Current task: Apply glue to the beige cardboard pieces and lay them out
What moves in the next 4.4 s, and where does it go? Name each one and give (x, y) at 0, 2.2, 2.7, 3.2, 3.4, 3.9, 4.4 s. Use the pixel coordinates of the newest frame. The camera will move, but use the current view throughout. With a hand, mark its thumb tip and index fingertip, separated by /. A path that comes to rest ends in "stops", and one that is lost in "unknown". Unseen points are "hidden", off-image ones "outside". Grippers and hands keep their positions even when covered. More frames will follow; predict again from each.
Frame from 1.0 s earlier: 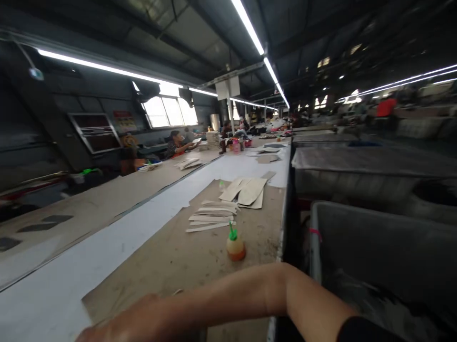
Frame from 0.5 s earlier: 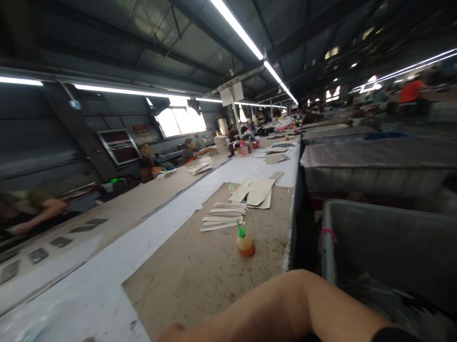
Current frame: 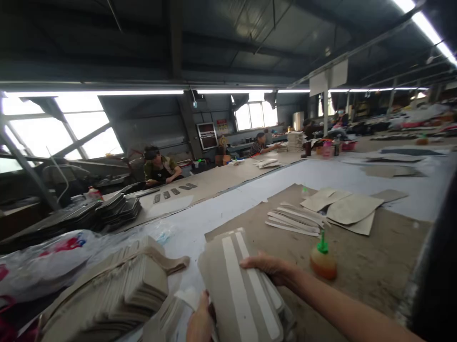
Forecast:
stack of cardboard pieces with white strips: (241, 290) (195, 235) stops
bunch of long beige strips: hidden (173, 261) outside hidden outside outside outside
right hand: (243, 267)/(236, 268) (167, 237)/(166, 240) (126, 333)/(133, 274) (145, 338)/(150, 319) outside outside (98, 322)/(97, 311)

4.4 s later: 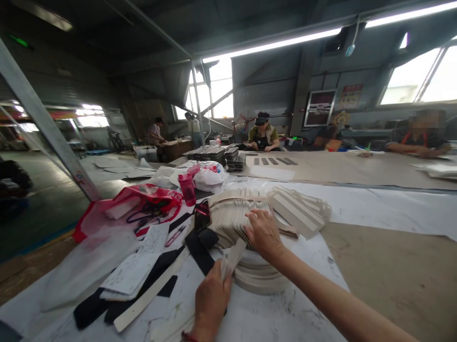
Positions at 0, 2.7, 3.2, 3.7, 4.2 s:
bunch of long beige strips: (227, 269) hidden hidden (237, 252) (232, 262)
smartphone: (202, 216) (186, 242) (182, 239) (178, 236) (181, 235)
right hand: (245, 226)/(244, 218) (190, 258)/(186, 229) (183, 256)/(185, 226) (180, 250)/(185, 228) (254, 233)/(261, 211)

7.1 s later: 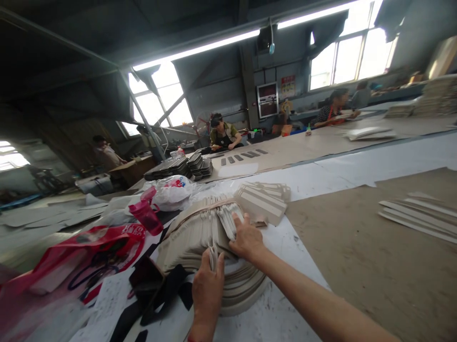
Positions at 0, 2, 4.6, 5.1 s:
stack of plain beige cardboard pieces: (222, 230) (276, 222) hidden hidden
left hand: (218, 256)/(211, 250) (292, 250)/(249, 215) unknown
right hand: (232, 244)/(234, 214) (444, 144)/(327, 154) unknown

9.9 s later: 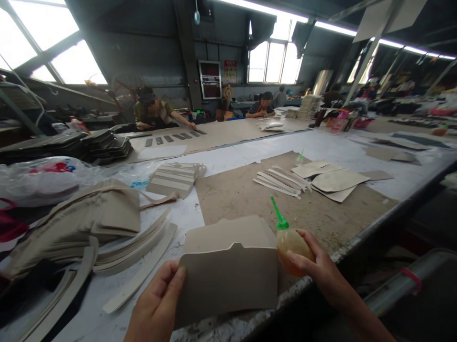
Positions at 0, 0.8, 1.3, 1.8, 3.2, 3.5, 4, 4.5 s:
glue bottle with green nozzle: (293, 250) (270, 226) (282, 229) (280, 230) (241, 259) (228, 255) (225, 252) (216, 256)
single beige cardboard piece: (227, 282) (225, 258) (234, 266) (234, 257) (227, 262) stops
left hand: (188, 265)/(186, 270) (185, 248)/(186, 246) (185, 255)/(186, 256) (185, 244)/(177, 244) (185, 300)/(175, 284) (184, 265)/(186, 279) (187, 258)/(186, 270) (188, 258)/(186, 269)
right hand: (289, 251)/(289, 234) (269, 229)/(270, 217) (279, 231)/(280, 219) (278, 233)/(278, 218) (234, 263)/(249, 227) (227, 261)/(236, 228) (227, 256)/(237, 229) (220, 261)/(226, 234)

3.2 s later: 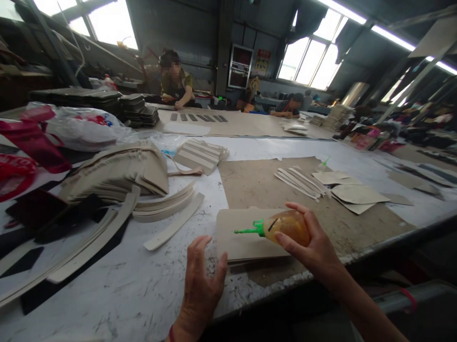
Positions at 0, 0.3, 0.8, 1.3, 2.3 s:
glue bottle with green nozzle: (286, 229) (276, 224) (275, 222) (269, 224) (272, 224)
left hand: (221, 253)/(212, 239) (220, 227)/(217, 239) stops
right hand: (277, 231)/(287, 207) (268, 228)/(277, 205) (269, 225)/(278, 206) (262, 227)/(269, 208) (266, 228)/(271, 208)

